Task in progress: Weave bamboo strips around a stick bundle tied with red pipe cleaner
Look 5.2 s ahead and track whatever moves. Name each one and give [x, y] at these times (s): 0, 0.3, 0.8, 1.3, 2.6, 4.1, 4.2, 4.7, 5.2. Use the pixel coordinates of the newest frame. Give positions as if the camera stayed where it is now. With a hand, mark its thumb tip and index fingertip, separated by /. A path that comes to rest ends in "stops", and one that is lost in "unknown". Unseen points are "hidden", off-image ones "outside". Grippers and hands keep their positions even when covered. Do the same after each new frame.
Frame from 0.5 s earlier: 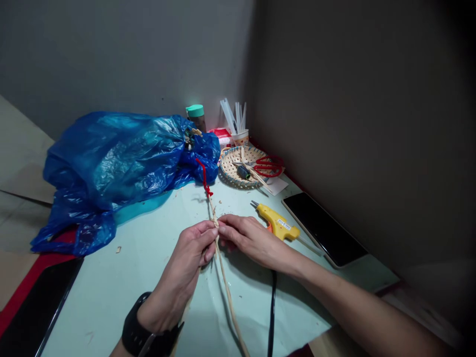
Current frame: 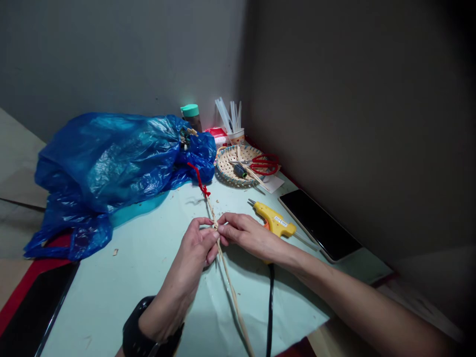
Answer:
left hand: [222, 229]/[216, 224] [221, 231]/[219, 228] [222, 238]/[224, 250] [217, 225]/[217, 233] [223, 226]/[219, 239] [219, 227]/[216, 237] stops
right hand: [219, 227]/[217, 235] [219, 227]/[221, 237] [220, 230]/[220, 238] [223, 220]/[225, 229] [231, 226]/[236, 234] [268, 254]/[270, 256] [253, 247]/[257, 249] [235, 236]/[226, 229] [226, 232]/[230, 239]

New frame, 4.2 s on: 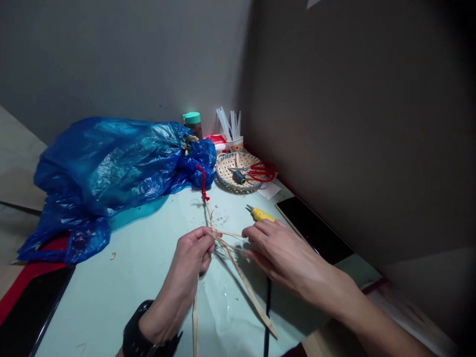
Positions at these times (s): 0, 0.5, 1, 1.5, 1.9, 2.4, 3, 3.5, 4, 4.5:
left hand: [219, 232]/[216, 241] [218, 229]/[215, 240] [218, 231]/[216, 240] [223, 232]/[220, 238] [223, 231]/[221, 240] [223, 234]/[225, 238] [220, 234]/[219, 238] [220, 233]/[213, 229] [214, 247]/[217, 251] [220, 250]/[222, 255]
right hand: [252, 251]/[256, 254] [234, 241]/[225, 234] [226, 237]/[229, 244] [227, 238]/[235, 248] [233, 241]/[238, 249] [228, 253]/[220, 250] [212, 237]/[214, 240] [214, 237]/[222, 248] [213, 239]/[214, 257] [212, 237]/[203, 244]

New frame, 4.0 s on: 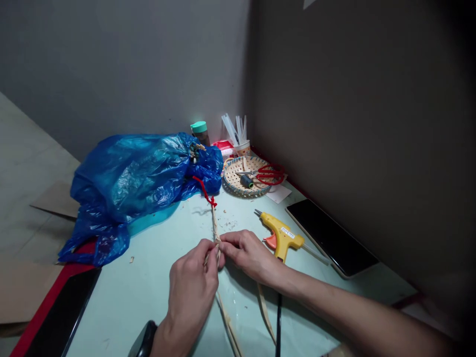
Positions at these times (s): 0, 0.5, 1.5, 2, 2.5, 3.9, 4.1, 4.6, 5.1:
left hand: [221, 253]/[224, 257] [227, 257]/[229, 262] [225, 247]/[225, 249] [224, 249]/[223, 260] [221, 246]/[228, 255] [223, 263]/[228, 274] [229, 271]/[235, 278] [222, 247]/[230, 244] [226, 248]/[229, 243]
right hand: [220, 245]/[221, 264] [219, 244]/[211, 251] [222, 249]/[219, 258] [231, 257]/[231, 259] [226, 271]/[226, 272] [223, 250]/[224, 270] [222, 249]/[223, 268] [221, 246]/[228, 265] [226, 252]/[219, 267]

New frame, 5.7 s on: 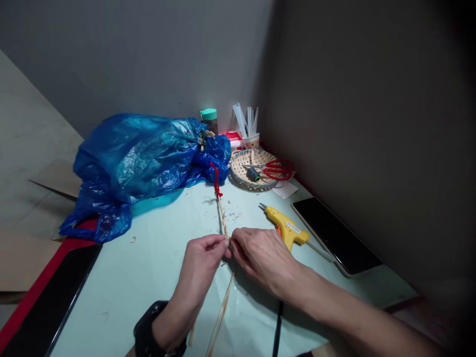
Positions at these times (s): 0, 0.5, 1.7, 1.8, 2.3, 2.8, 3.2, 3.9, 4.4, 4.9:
left hand: [231, 239]/[230, 254] [227, 240]/[232, 249] [229, 242]/[227, 239] [229, 241]/[224, 232] [222, 246]/[225, 255] [232, 262]/[235, 268] [227, 238]/[229, 238] [228, 245]/[225, 266] [231, 243]/[230, 266] [228, 243]/[231, 249]
right hand: [235, 245]/[239, 252] [236, 251]/[232, 255] [221, 239]/[222, 250] [222, 239]/[224, 252] [227, 243]/[227, 252] [225, 241]/[224, 251] [228, 243]/[221, 250] [237, 248]/[239, 257] [232, 265]/[230, 271] [227, 243]/[223, 251]

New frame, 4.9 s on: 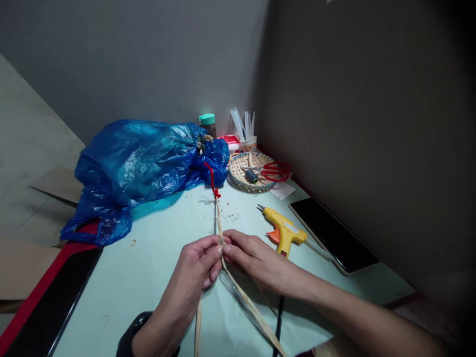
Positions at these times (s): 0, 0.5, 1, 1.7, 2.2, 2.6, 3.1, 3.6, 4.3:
left hand: [227, 243]/[231, 249] [228, 247]/[225, 247] [230, 247]/[228, 262] [226, 241]/[226, 241] [232, 244]/[230, 256] [231, 247]/[232, 260] [229, 244]/[231, 253] [231, 246]/[230, 248] [239, 267]/[239, 282]
right hand: [226, 243]/[223, 251] [226, 245]/[228, 258] [231, 248]/[229, 259] [226, 244]/[227, 251] [232, 248]/[227, 255] [235, 252]/[242, 260] [227, 258]/[227, 253] [227, 245]/[228, 263] [231, 248]/[230, 269]

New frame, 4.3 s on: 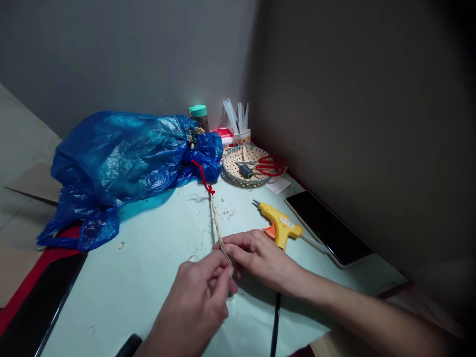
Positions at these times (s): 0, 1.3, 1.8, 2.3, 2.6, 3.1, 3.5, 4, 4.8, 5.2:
braided bamboo strip bundle with red pipe cleaner: [221, 242] [220, 241] [218, 241] [221, 243] [222, 244] [218, 241] [221, 244] [217, 244] [218, 252] [218, 249]
left hand: [234, 267]/[235, 283] [225, 248]/[231, 252] [227, 251]/[230, 246] unknown
right hand: [225, 248]/[225, 269] [230, 283]/[225, 281] [222, 243]/[222, 261] [222, 250]/[223, 262] [226, 252]/[226, 269] [220, 253]/[218, 267] [225, 258]/[221, 269] [223, 273]/[225, 281] [220, 258]/[231, 276] [219, 260]/[211, 269]

